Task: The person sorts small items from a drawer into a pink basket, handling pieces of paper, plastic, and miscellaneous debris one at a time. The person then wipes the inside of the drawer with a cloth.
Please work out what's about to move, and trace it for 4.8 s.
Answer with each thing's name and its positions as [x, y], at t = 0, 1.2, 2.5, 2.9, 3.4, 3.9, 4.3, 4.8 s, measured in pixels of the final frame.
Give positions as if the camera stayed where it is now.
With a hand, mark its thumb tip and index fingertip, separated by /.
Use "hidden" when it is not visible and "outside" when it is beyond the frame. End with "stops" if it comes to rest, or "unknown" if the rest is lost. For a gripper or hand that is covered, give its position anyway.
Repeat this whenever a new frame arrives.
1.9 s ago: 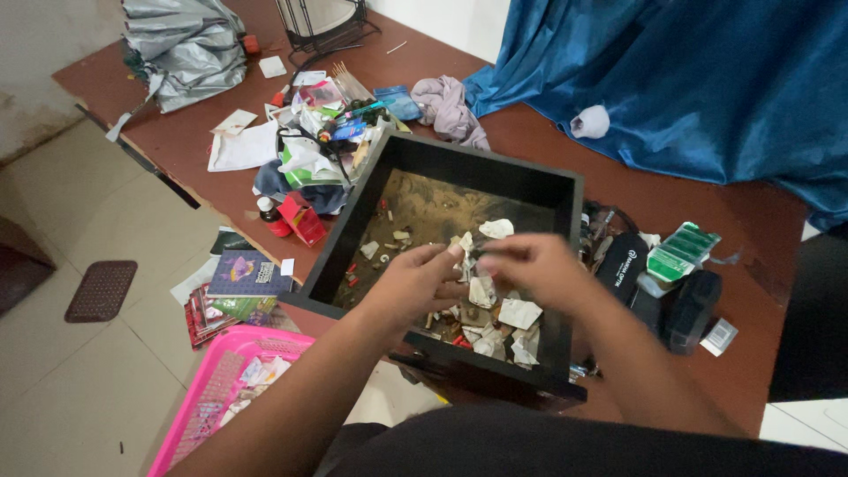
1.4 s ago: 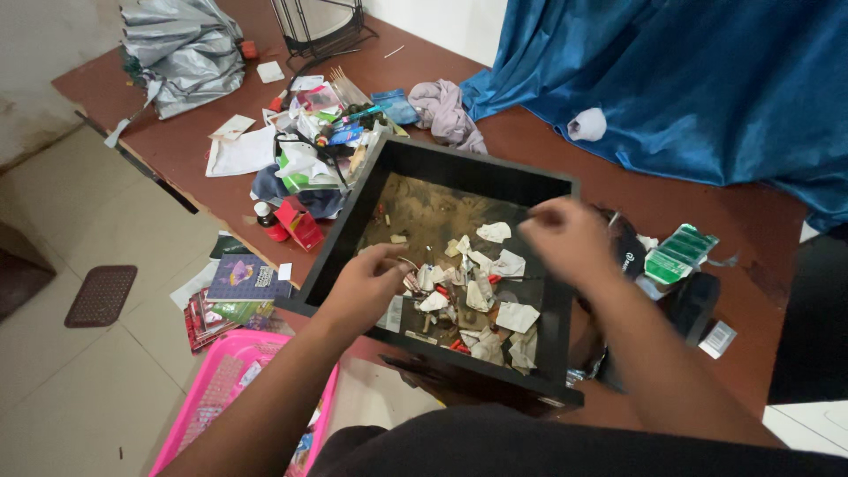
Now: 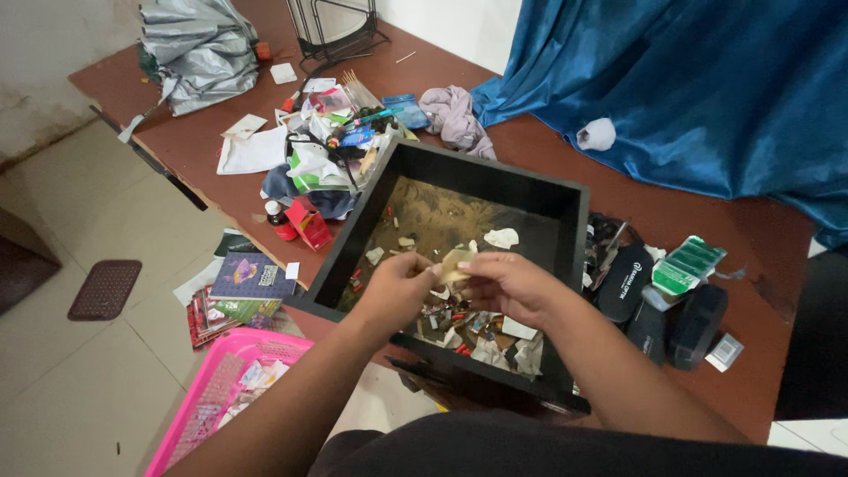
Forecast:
black wooden drawer: [448, 268] [448, 268] [448, 268] [448, 268] [448, 268] [448, 268] [448, 268] [436, 250]
tan paper scrap: [454, 265] [470, 293] hidden hidden hidden hidden hidden hidden
thin clear plastic piece: hidden hidden hidden [457, 284] [461, 244] [443, 266] hidden hidden
left hand: [439, 271]/[438, 277] [448, 314]/[448, 304] [391, 304]/[381, 310] [397, 295]/[393, 297] [439, 270]/[434, 287] [417, 288]/[412, 288] [385, 277]/[383, 278] [327, 254]/[309, 239]
right hand: [465, 266]/[457, 271] [487, 293]/[481, 297] [515, 287]/[517, 276] [464, 304]/[466, 308] [462, 252]/[457, 257] [449, 292]/[452, 295] [442, 296]/[449, 289] [415, 299]/[420, 293]

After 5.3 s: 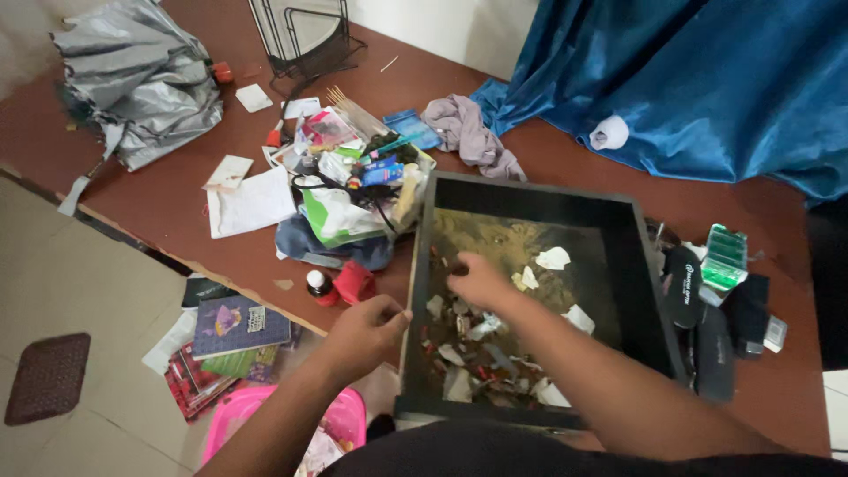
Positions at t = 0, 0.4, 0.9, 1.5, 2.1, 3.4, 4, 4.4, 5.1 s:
black wooden drawer: [530, 298] [530, 298] [530, 298] [530, 298] [530, 298] [534, 319] [540, 317] [536, 307] [541, 307]
mauve cloth: [468, 134] [468, 134] [471, 130] [530, 136] [644, 225] [631, 256] [616, 230] [568, 195] [507, 188]
left hand: [407, 315]/[398, 320] [354, 292]/[355, 296] [313, 293]/[317, 293] [501, 137]/[503, 113] [610, 192]/[620, 203] [446, 310]/[425, 265] [449, 311]/[422, 272] [437, 310]/[409, 271] [434, 312]/[406, 273]
right hand: [448, 284]/[450, 280] [452, 230]/[453, 230] [481, 153]/[491, 151] outside [625, 270]/[643, 233] [665, 289]/[674, 259] [657, 253]/[692, 224] [604, 202]/[604, 190] [531, 192]/[518, 180]

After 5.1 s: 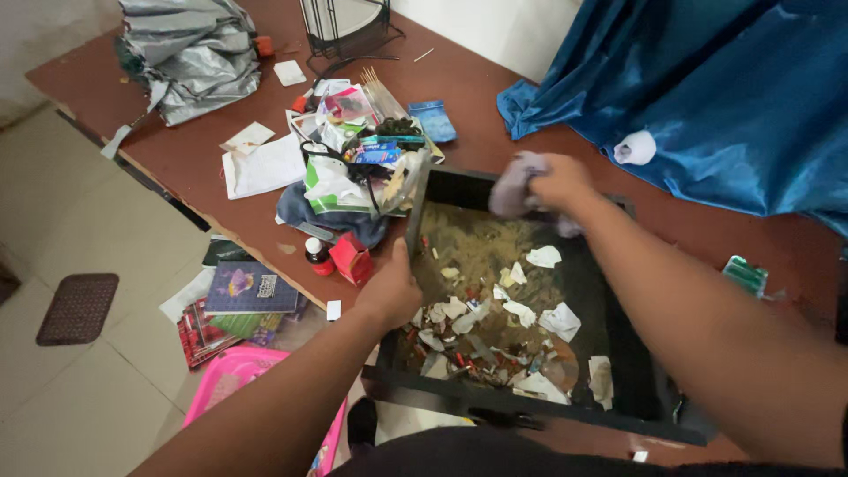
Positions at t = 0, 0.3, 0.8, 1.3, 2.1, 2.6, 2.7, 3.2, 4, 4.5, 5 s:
mauve cloth: [518, 184] [464, 177] [426, 178] [392, 337] [385, 295] [389, 265] [398, 218] [431, 139] [376, 308] [416, 362] [543, 414]
left hand: [410, 283]/[392, 241] [410, 285]/[394, 238] [404, 416]/[391, 311] [408, 419]/[404, 359] [391, 390]/[383, 377] [406, 375]/[386, 370] [405, 376]/[399, 367] [399, 377]/[401, 365] [407, 382]/[395, 373] [407, 391]/[396, 374] [406, 385]/[397, 390]
right hand: [533, 186]/[524, 172] [474, 187]/[476, 162] [421, 199]/[433, 179] [421, 361]/[397, 336] [392, 312]/[395, 289] [385, 282]/[397, 255] [390, 235]/[407, 218] [425, 134]/[433, 125] [391, 317]/[384, 296] [432, 387]/[423, 366] [559, 453]/[549, 423]

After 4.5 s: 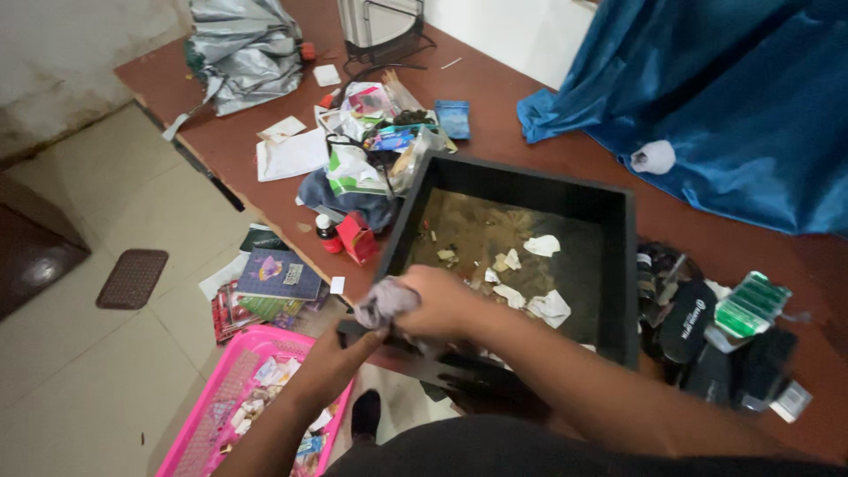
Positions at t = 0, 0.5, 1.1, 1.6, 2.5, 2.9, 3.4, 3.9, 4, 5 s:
black wooden drawer: [507, 276] [501, 283] [502, 286] [515, 292] [506, 282] [498, 284] [491, 274] [483, 272] [484, 272] [483, 263]
mauve cloth: [386, 305] [488, 353] [516, 375] [634, 303] [622, 255] [542, 159] [392, 221] [423, 182] [424, 184] [393, 270]
left hand: [377, 333]/[374, 324] [376, 327]/[371, 335] [376, 329]/[373, 334] [391, 332]/[392, 318] [387, 296]/[383, 264] [385, 298]/[389, 259] [379, 289]/[377, 266] [377, 291]/[383, 237] [378, 290]/[380, 236] [370, 296]/[391, 259]
right hand: [397, 327]/[392, 310] [498, 386]/[494, 362] [528, 416]/[521, 381] [632, 308]/[650, 287] [631, 251]/[647, 239] [538, 181]/[551, 151] [401, 252]/[393, 226] [421, 204]/[427, 184] [420, 208]/[426, 186] [390, 271]/[390, 273]

